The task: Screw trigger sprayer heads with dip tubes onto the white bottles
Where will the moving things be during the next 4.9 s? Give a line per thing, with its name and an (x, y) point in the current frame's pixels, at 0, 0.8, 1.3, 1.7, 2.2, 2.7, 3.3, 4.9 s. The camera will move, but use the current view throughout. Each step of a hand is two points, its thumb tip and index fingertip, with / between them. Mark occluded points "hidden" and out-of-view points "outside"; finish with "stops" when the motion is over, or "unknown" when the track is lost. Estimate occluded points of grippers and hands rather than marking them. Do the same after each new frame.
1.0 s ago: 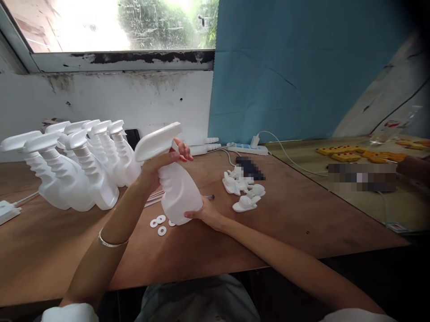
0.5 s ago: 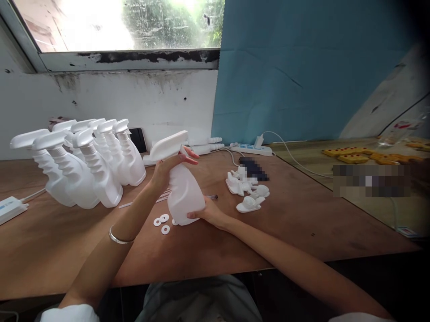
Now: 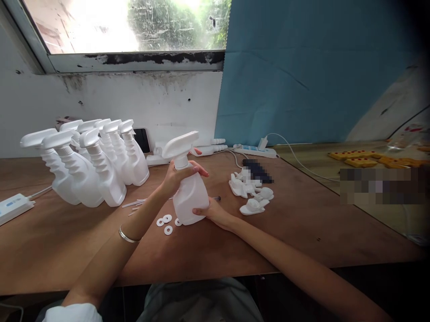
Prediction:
white spray bottle: (189, 194) (187, 193) (136, 171) (137, 174) (140, 160) stops
white spray bottle: (110, 180) (110, 180) (110, 180) (110, 180) (110, 180) (122, 182) (125, 178) (129, 176)
white trigger sprayer head: hidden hidden hidden hidden hidden hidden (236, 184) (224, 178)
left hand: (199, 169)/(202, 168) (193, 163)/(192, 158) (143, 143)/(140, 138) (142, 146)/(140, 143) (137, 152)/(128, 153) (124, 148)/(108, 133) (119, 144)/(108, 133) unknown
right hand: (194, 212)/(190, 196) (194, 211)/(191, 196) (193, 208)/(193, 198) (193, 209)/(192, 199) (192, 208)/(191, 200) (190, 211)/(190, 203) (155, 203)/(144, 200) (225, 182)/(222, 175)

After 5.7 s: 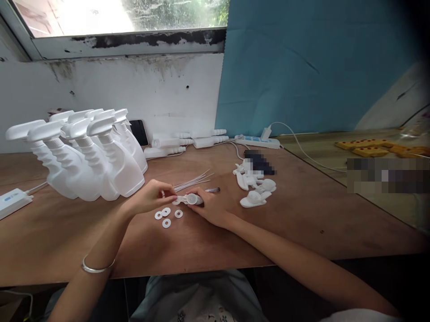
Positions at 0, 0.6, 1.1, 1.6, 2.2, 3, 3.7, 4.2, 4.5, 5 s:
white ring washer: (176, 200) (184, 195) (191, 200) (190, 199) (192, 201) hidden hidden hidden hidden hidden
thin plastic dip tube: hidden hidden hidden hidden hidden hidden hidden hidden (184, 186) (191, 170)
left hand: (179, 200)/(179, 204) (187, 197)/(186, 198) (192, 204)/(189, 202) (191, 204)/(189, 204) (190, 209)/(188, 209) (191, 207)/(190, 203) stops
right hand: (190, 204)/(188, 197) (188, 207)/(187, 198) (190, 206)/(195, 204) (191, 207)/(193, 205) (190, 210)/(195, 201) (191, 209)/(193, 200) (201, 188)/(197, 179) (205, 189)/(200, 188) stops

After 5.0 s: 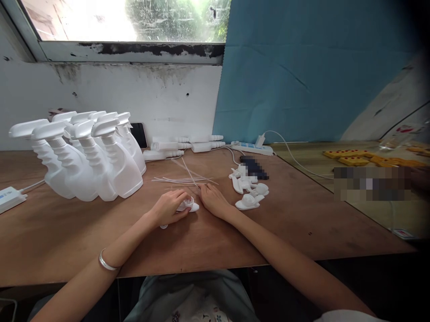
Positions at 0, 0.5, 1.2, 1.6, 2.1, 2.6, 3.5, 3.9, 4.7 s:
thin plastic dip tube: (189, 173) (181, 172) (203, 168) (216, 165) (219, 169) (220, 167) (208, 163) (204, 166) (189, 161)
thin plastic dip tube: (188, 169) (208, 169) stops
small screwdriver: hidden hidden (207, 203) (205, 201) (205, 201) (205, 201) (205, 194) (203, 195) (204, 188)
right hand: (204, 193)/(197, 188) (197, 188)/(196, 186) (199, 184)/(200, 185) (201, 184)/(201, 184) (200, 185)/(201, 185) (197, 187)/(198, 187) (191, 193)/(193, 196) (191, 194)/(192, 199) (202, 188)/(199, 182)

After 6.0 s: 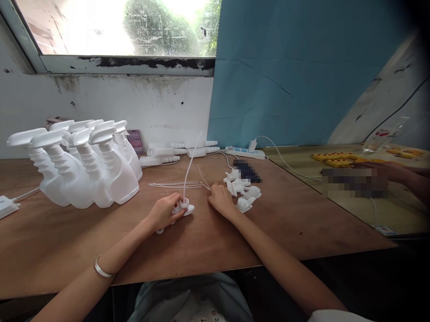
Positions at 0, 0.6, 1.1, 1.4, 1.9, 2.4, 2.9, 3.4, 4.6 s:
white trigger sprayer head: (185, 207) (185, 208) (185, 208) (186, 208) (172, 196) (160, 185) (162, 187) stops
thin plastic dip tube: (189, 166) (192, 166) (193, 164) (189, 165) (169, 159) (157, 145) (165, 147) (168, 161) (166, 170)
thin plastic dip tube: (204, 177) (206, 172) (170, 192) (164, 199) (184, 194) stops
white plastic bottle: hidden hidden hidden hidden (156, 149) (156, 149) (162, 128) (211, 96) (186, 131)
left hand: (185, 209)/(184, 204) (185, 210)/(184, 204) (185, 210)/(185, 205) (186, 210)/(185, 198) (173, 188)/(171, 190) (159, 177)/(158, 178) (163, 181)/(159, 182) (167, 184)/(163, 185) (164, 181)/(159, 180)
right hand: (215, 194)/(214, 191) (212, 191)/(213, 191) (204, 192)/(197, 190) (202, 193)/(203, 186) (196, 179)/(197, 169) (161, 152)/(154, 149) (170, 138)/(169, 130) (231, 90)/(238, 89) (207, 126)/(210, 124)

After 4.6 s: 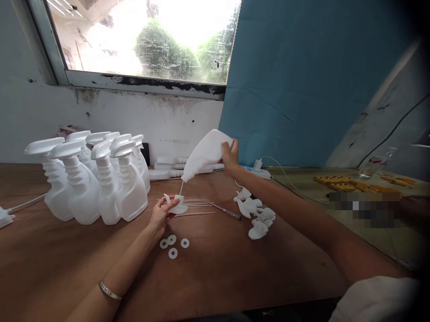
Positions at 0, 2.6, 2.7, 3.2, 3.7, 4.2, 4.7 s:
white trigger sprayer head: (177, 206) (159, 202) (160, 202) (159, 202) (158, 202) (163, 202) (160, 208)
white plastic bottle: (208, 150) (214, 209) (215, 207) (205, 196) (205, 198) (211, 198) (209, 200)
left hand: (179, 199)/(173, 196) (169, 200)/(165, 204) (169, 200)/(166, 204) (170, 199)/(165, 201) (168, 198)/(165, 200) (174, 200)/(168, 203) (179, 215)/(163, 204)
right hand: (224, 146)/(226, 143) (228, 227)/(233, 206) (229, 224)/(233, 205) (229, 209)/(228, 200) (227, 213)/(229, 199) (229, 206)/(232, 191) (236, 199)/(228, 200)

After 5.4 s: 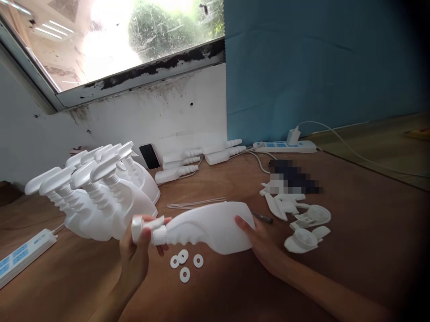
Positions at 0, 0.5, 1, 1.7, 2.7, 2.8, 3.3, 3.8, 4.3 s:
white trigger sprayer head: (144, 228) (163, 184) (151, 148) (151, 148) (148, 148) (147, 149) (137, 150) stops
white plastic bottle: (212, 227) (216, 219) (183, 204) (159, 190) (158, 187) (158, 187) (154, 187) (143, 166) (143, 166)
white trigger sprayer head: (304, 241) (304, 241) (304, 241) (304, 241) (304, 241) (304, 241) (304, 241) (304, 241) (249, 253)
left hand: (150, 226)/(155, 223) (191, 201)/(187, 182) (169, 152)/(171, 147) (158, 154)/(155, 149) (161, 153)/(145, 146) (160, 153)/(145, 146) (151, 149)/(139, 139) unknown
right hand: (236, 215)/(230, 210) (238, 214)/(221, 211) (222, 229)/(211, 227) (217, 240)/(212, 237) (216, 245)/(212, 242) (216, 244)/(213, 241) (233, 228)/(225, 221) (312, 237)/(287, 217) (257, 257)/(245, 240)

